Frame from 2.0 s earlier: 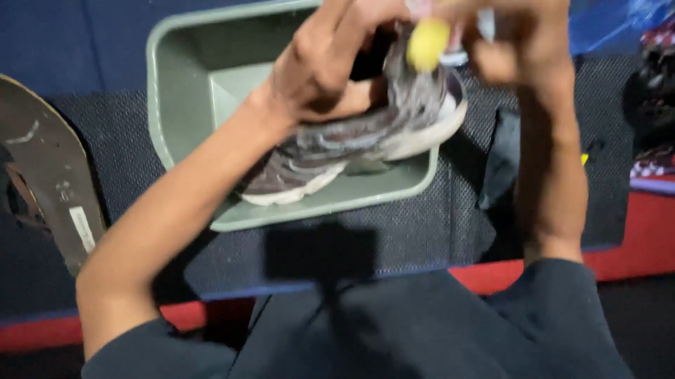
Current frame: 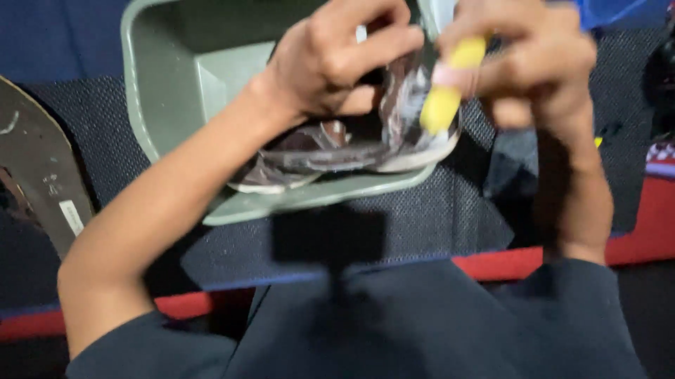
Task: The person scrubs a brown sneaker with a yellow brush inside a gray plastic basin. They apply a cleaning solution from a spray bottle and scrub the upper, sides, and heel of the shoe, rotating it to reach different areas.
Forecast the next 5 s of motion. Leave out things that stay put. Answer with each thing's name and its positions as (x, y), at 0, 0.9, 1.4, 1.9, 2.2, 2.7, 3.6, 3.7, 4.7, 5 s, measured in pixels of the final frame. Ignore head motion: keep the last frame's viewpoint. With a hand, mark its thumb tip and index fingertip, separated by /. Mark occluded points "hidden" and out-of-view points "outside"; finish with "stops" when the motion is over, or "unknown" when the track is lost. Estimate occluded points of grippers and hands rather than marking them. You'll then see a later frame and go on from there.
yellow brush: (460, 65) (476, 60) (540, 3) (558, 4) (499, 67) (495, 60) (489, 75) (489, 85) (494, 105) (523, 76)
left hand: (398, 68)/(411, 32) (395, 86)/(414, 43) (382, 69)/(408, 48) (407, 64)/(418, 73) (416, 58)/(422, 71) (398, 111)/(421, 64) (382, 132)/(423, 67) (384, 130)/(421, 68) (407, 66)/(425, 69) (404, 59)/(423, 68)
right hand: (468, 79)/(451, 59) (480, 71)/(465, 66) (507, 1)/outside (533, 31)/(536, 15) (499, 77)/(472, 94) (520, 124)/(493, 121) (498, 107)/(463, 125) (513, 119)/(465, 109) (490, 115)/(467, 139) (508, 88)/(461, 118)

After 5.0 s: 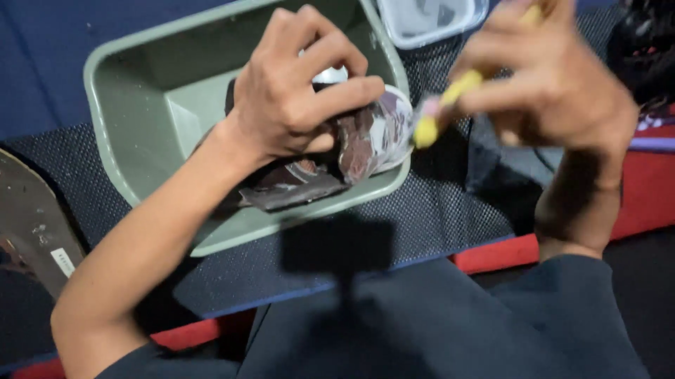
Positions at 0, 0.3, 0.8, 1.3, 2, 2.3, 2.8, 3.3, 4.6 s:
brown sneaker: (311, 160) (308, 160) (311, 159) (309, 155) (308, 162) (303, 162) (296, 156) (290, 170) (295, 165)
yellow brush: (475, 77) (465, 82) (439, 84) (434, 65) (424, 74) (437, 85) (416, 88) (414, 115) (414, 116)
left hand: (350, 80)/(373, 84) (350, 84)/(371, 88) (340, 141)/(376, 76) (348, 84)/(371, 78) (356, 78)/(371, 89) (359, 83)/(369, 85) (362, 84)/(370, 86) (367, 97)/(368, 88) (357, 79)/(373, 88)
right hand: (464, 90)/(423, 123) (459, 95)/(419, 138) (450, 85)/(438, 117) (427, 98)/(421, 120) (416, 89)/(403, 107) (436, 97)/(399, 113) (426, 180)/(382, 154) (429, 189)/(383, 159) (430, 204)/(380, 161)

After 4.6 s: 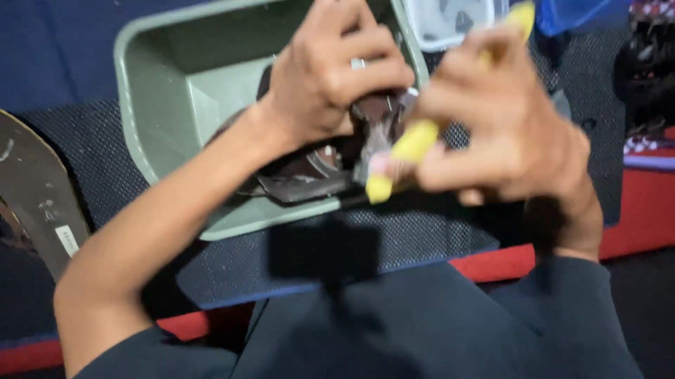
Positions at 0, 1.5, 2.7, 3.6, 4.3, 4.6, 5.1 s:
brown sneaker: (320, 149) (327, 140) (329, 144) (330, 139) (325, 134) (323, 129) (320, 126)
yellow brush: (448, 105) (486, 99) (513, 93) (494, 9) (517, 4) (429, 52) (434, 50)
left hand: (390, 68)/(403, 79) (401, 65)/(400, 74) (400, 63)/(398, 72) (364, 67)/(392, 62) (378, 95)/(355, 91) (369, 108)/(351, 108) (366, 107)/(342, 114)
right hand: (461, 190)/(405, 150) (466, 144)/(434, 144) (453, 101)/(438, 133) (495, 26)/(484, 1) (511, 10)/outside (452, 50)/(401, 42) (430, 54)/(405, 45)

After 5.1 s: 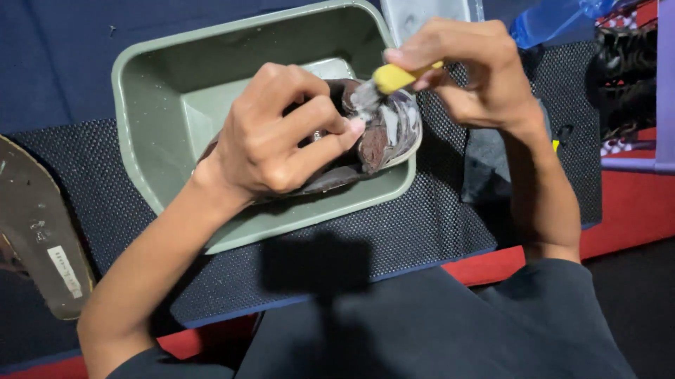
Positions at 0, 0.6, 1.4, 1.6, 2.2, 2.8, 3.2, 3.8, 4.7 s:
brown sneaker: (313, 142) (316, 143) (314, 142) (312, 145) (309, 145) (284, 148) (300, 151) (306, 153) (317, 156)
yellow brush: (417, 71) (412, 81) (446, 89) (426, 92) (428, 89) (439, 84) (434, 90) (428, 97) (431, 111)
left hand: (356, 123)/(334, 130) (363, 120)/(339, 134) (365, 114)/(340, 136) (364, 118)/(337, 138) (363, 121)/(341, 141) (352, 132)/(346, 133) (356, 141)/(355, 136) (359, 144)/(357, 138) (364, 142)/(348, 152)
right hand: (413, 74)/(389, 67) (415, 78)/(393, 72) (425, 102)/(420, 77) (416, 91)/(412, 79) (417, 93)/(412, 79) (429, 90)/(428, 74) (425, 94)/(427, 82) (424, 99)/(425, 87) (444, 107)/(425, 97)

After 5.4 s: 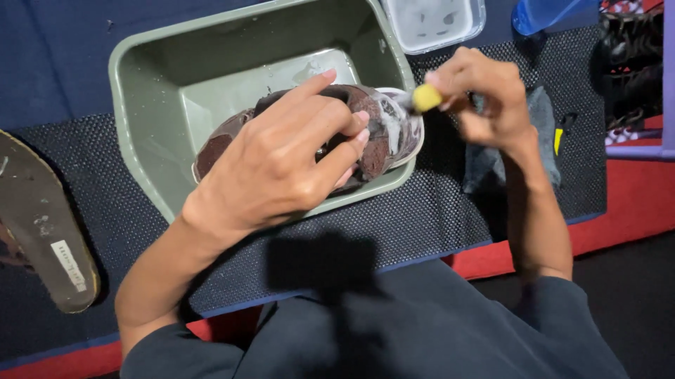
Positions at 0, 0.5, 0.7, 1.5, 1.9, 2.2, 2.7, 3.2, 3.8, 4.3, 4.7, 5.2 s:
yellow brush: (436, 96) (435, 109) (448, 116) (458, 129) (470, 112) (463, 124) (444, 125) (470, 65) (486, 27) (468, 13) (472, 11) (478, 4)
left hand: (357, 129)/(344, 139) (359, 129)/(345, 141) (361, 126)/(343, 143) (350, 117)/(342, 126) (343, 122)/(351, 123) (332, 145)/(365, 98) (347, 146)/(356, 98) (343, 142)/(358, 100) (346, 102)/(379, 103) (362, 112)/(380, 113) (358, 111)/(380, 114) (357, 120)/(379, 115)
right hand: (449, 101)/(431, 88) (457, 120)/(441, 107) (459, 133)/(447, 117) (416, 139)/(422, 152) (438, 131)/(425, 135) (444, 125)/(412, 131) (383, 145)/(407, 105) unknown

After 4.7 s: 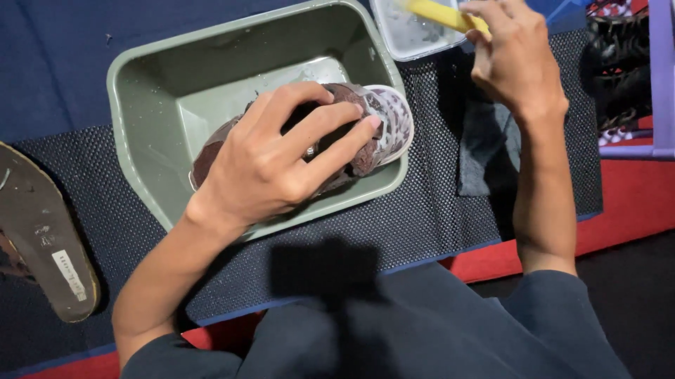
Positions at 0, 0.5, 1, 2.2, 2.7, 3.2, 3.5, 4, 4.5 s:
brown sneaker: (304, 144) (303, 140) (300, 138) (288, 142) (281, 146) (277, 148) (280, 150) (267, 158) (267, 158)
yellow brush: (454, 18) (459, 11) (446, 34) (405, 70) (402, 73) (391, 80) (406, 71) (402, 71) (397, 73)
left hand: (348, 116)/(369, 118) (347, 124)/(368, 119) (330, 127)/(366, 122) (356, 131)/(362, 124) (355, 130)/(361, 122) (352, 127)/(360, 121) (327, 111)/(339, 85) (141, 95)/(110, 73) (115, 115)/(96, 86)
right hand: (475, 33)/(463, 14) (485, 36)/(453, 7) (477, 55)/(459, 38) (448, 79)/(447, 38) (451, 78)/(450, 37) (451, 85)/(451, 44) (450, 84)/(451, 41) (449, 80)/(456, 32) (455, 79)/(460, 30)

